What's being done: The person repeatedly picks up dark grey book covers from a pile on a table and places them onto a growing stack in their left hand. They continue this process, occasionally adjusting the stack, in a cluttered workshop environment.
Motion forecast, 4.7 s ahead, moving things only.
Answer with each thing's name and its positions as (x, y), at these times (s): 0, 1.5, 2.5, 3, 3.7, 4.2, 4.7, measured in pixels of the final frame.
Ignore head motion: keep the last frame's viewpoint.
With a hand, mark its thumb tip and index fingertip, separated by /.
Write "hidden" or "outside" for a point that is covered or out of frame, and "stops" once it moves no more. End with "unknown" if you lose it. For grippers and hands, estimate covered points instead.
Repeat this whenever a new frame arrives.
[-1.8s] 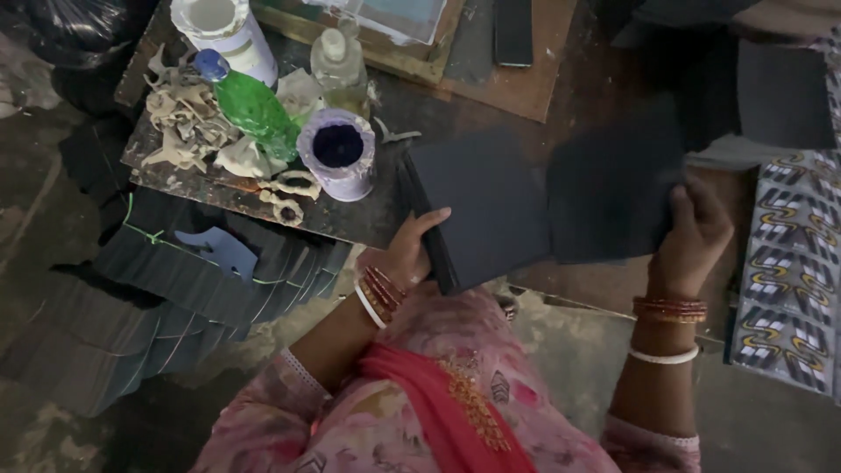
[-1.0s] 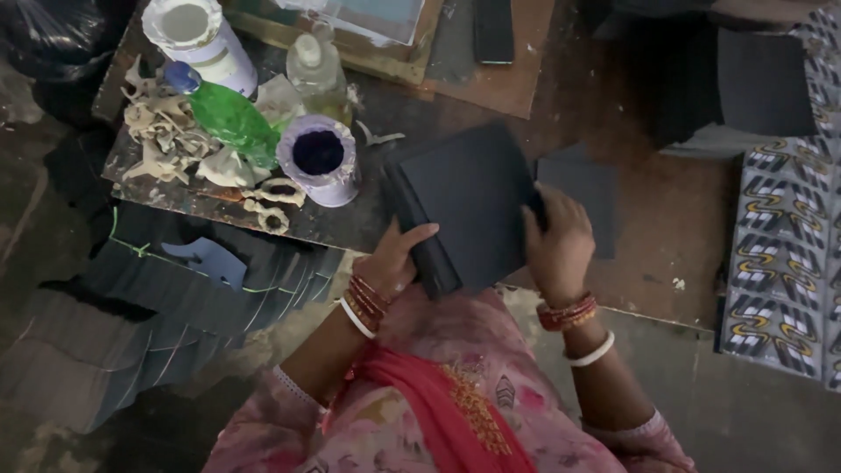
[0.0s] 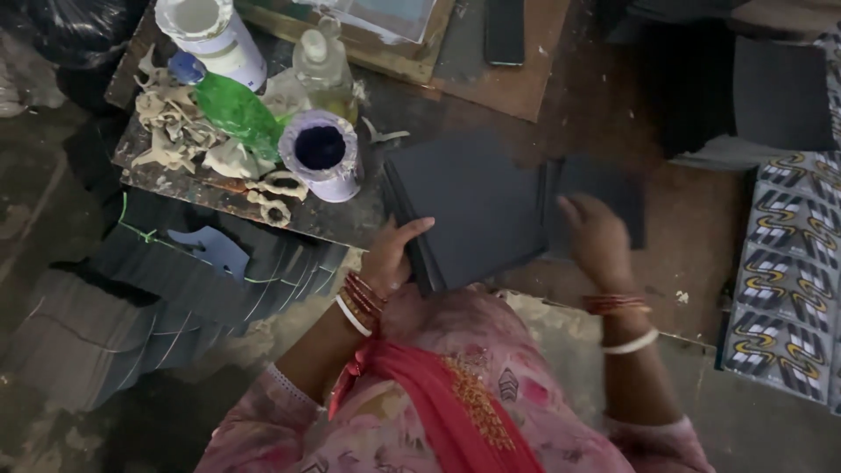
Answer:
stack of dark grey book covers: (467, 210) (453, 221) (448, 214) (446, 213) (448, 215) (448, 216) (443, 219)
dark grey book cover: hidden hidden (581, 206) (564, 208) (454, 211) hidden hidden
dark grey book cover: hidden hidden hidden hidden (581, 204) (607, 189) (452, 216)
left hand: (427, 229)/(428, 208) (415, 220)/(422, 203) (410, 218)/(415, 205) (403, 248)/(419, 221) (414, 221)/(420, 204) (411, 221)/(414, 205) (412, 226)/(411, 212)
right hand: (562, 210)/(565, 201) (555, 208)/(554, 184) (511, 214)/(503, 195) (543, 212)/(550, 202) (502, 205)/(514, 186) (651, 194)/(656, 172) (496, 202)/(519, 173)

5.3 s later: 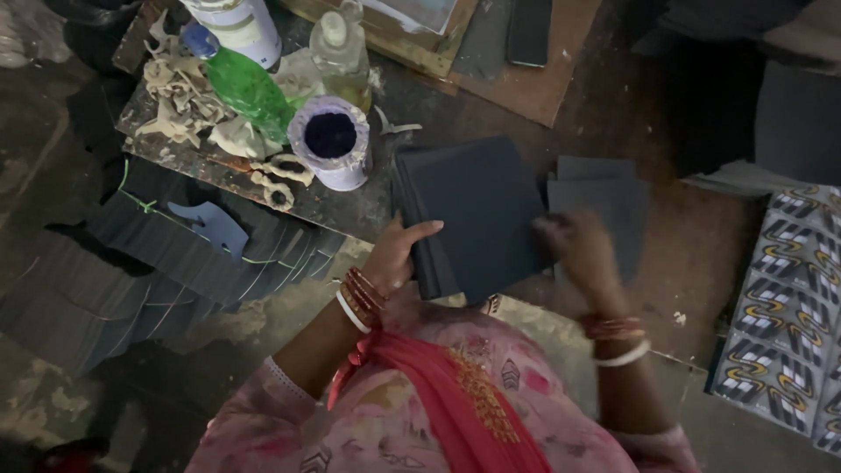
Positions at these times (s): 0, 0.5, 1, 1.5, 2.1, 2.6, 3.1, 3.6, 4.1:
dark grey book cover: (599, 226) (623, 202) (573, 203) (475, 217) hidden hidden hidden hidden hidden
dark grey book cover: hidden hidden hidden (601, 216) (511, 203) (474, 217) hidden hidden hidden
dark grey book cover: hidden hidden hidden hidden hidden hidden hidden (607, 218) (617, 199)
left hand: (434, 226)/(435, 209) (433, 221)/(435, 205) (429, 242)/(440, 213) (434, 229)/(433, 208) (413, 247)/(438, 222) (423, 245)/(445, 223) (418, 240)/(445, 217) (441, 221)/(438, 198) (438, 216)/(439, 201)
right hand: (545, 226)/(557, 220) (587, 212)/(599, 204) (639, 212)/(649, 188) (511, 220)/(546, 189) (585, 204)/(598, 206) (514, 216)/(542, 194) (511, 217)/(537, 187) (520, 215)/(546, 192) (562, 216)/(571, 194)

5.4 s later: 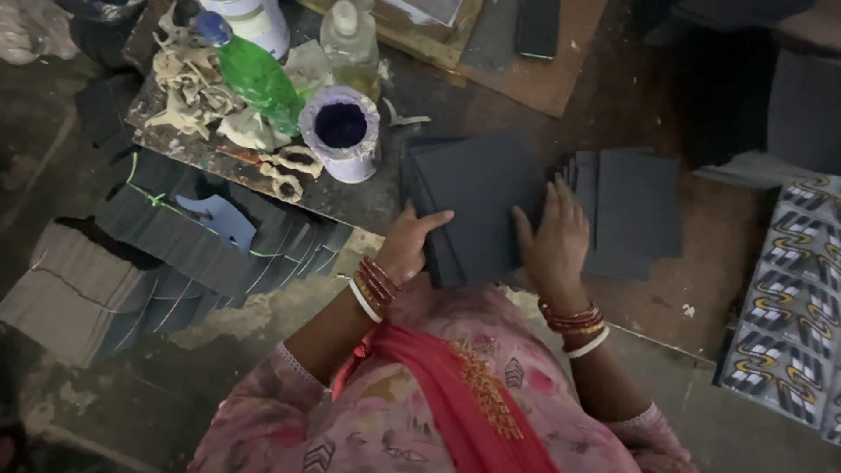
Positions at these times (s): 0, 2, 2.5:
stack of dark grey book covers: (476, 208) (428, 197) (456, 205)
left hand: (431, 232)/(453, 210) (390, 234)/(411, 211) (431, 211)/(429, 201)
right hand: (519, 208)/(544, 186) (517, 212)/(525, 193) (532, 201)/(534, 196)

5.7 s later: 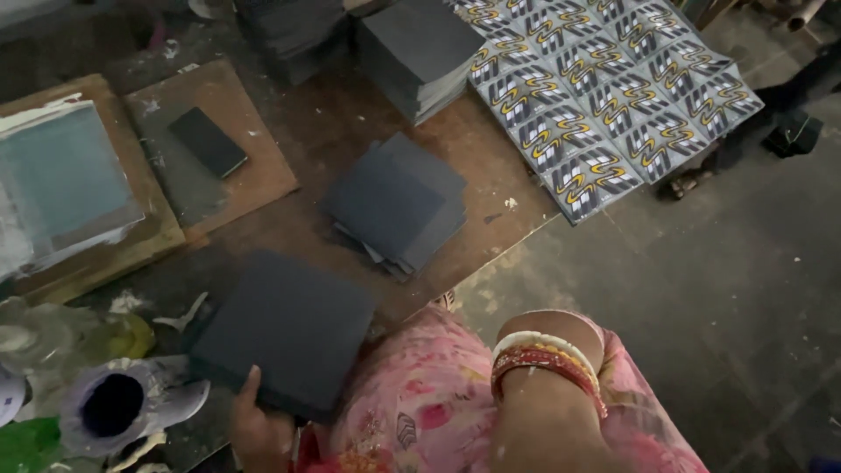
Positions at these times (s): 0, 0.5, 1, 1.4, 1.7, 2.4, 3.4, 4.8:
dark grey book cover: (394, 197) (394, 197) (394, 197) (389, 199) (397, 204) (299, 322) hidden hidden
left hand: (250, 368)/(266, 354) (264, 372)/(266, 357) (277, 383)/(276, 346) (271, 389)/(268, 354) (269, 389)/(265, 363) (283, 379)/(278, 352) (261, 371)/(255, 353) (252, 366)/(253, 345)

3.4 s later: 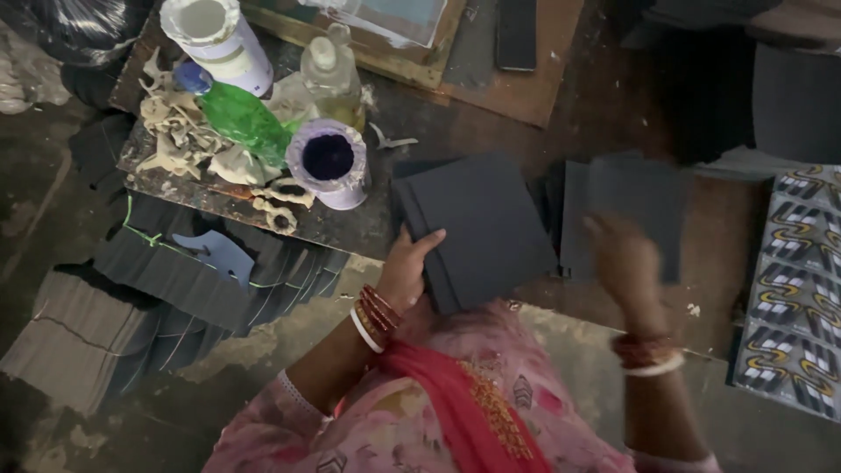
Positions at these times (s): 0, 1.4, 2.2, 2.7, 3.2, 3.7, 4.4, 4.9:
stack of dark grey book covers: (473, 234) (464, 231) (476, 222) (469, 218) (460, 224) (460, 227) (460, 220) (458, 220)
dark grey book cover: hidden (617, 218) (674, 153) (597, 186) (525, 196) (466, 220) hidden hidden
dark grey book cover: hidden hidden hidden hidden hidden (617, 206) (565, 180) (464, 216)
left hand: (438, 233)/(436, 214) (431, 222)/(437, 206) (429, 236)/(437, 215) (426, 215)/(438, 202) (425, 219)/(435, 205) (428, 217)/(439, 203) (423, 210)/(432, 200) (421, 211)/(429, 204)
right hand: (599, 228)/(596, 213) (549, 216)/(553, 196) (654, 207)/(661, 199) (663, 210)/(664, 199) (594, 202)/(597, 191) (524, 217)/(531, 204) (634, 201)/(640, 200) (527, 211)/(539, 193)

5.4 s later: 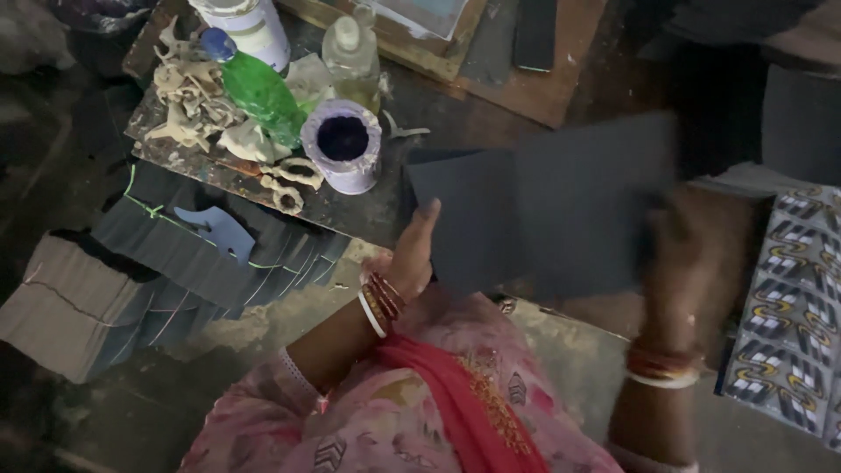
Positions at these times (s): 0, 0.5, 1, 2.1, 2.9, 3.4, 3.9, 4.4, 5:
stack of dark grey book covers: (467, 223) (467, 223) (479, 223) (475, 218) (484, 223) stops
dark grey book cover: (594, 204) (473, 219) hidden hidden hidden hidden hidden hidden hidden
dark grey book cover: hidden hidden hidden hidden (634, 225) (627, 228) (700, 214) (724, 216) (716, 241)
left hand: (432, 205)/(451, 198) (439, 217)/(445, 202) (445, 219)/(447, 200) (419, 229)/(406, 199) (452, 223)/(452, 205) (437, 218)/(450, 209) (437, 217)/(447, 206) stops
right hand: (654, 218)/(653, 201) (532, 228)/(544, 202) (552, 230)/(555, 219) (585, 237)/(605, 220) (523, 225)/(548, 205) (607, 241)/(633, 221) (738, 257)/(763, 235) (761, 257)/(774, 244) (751, 261)/(763, 253)

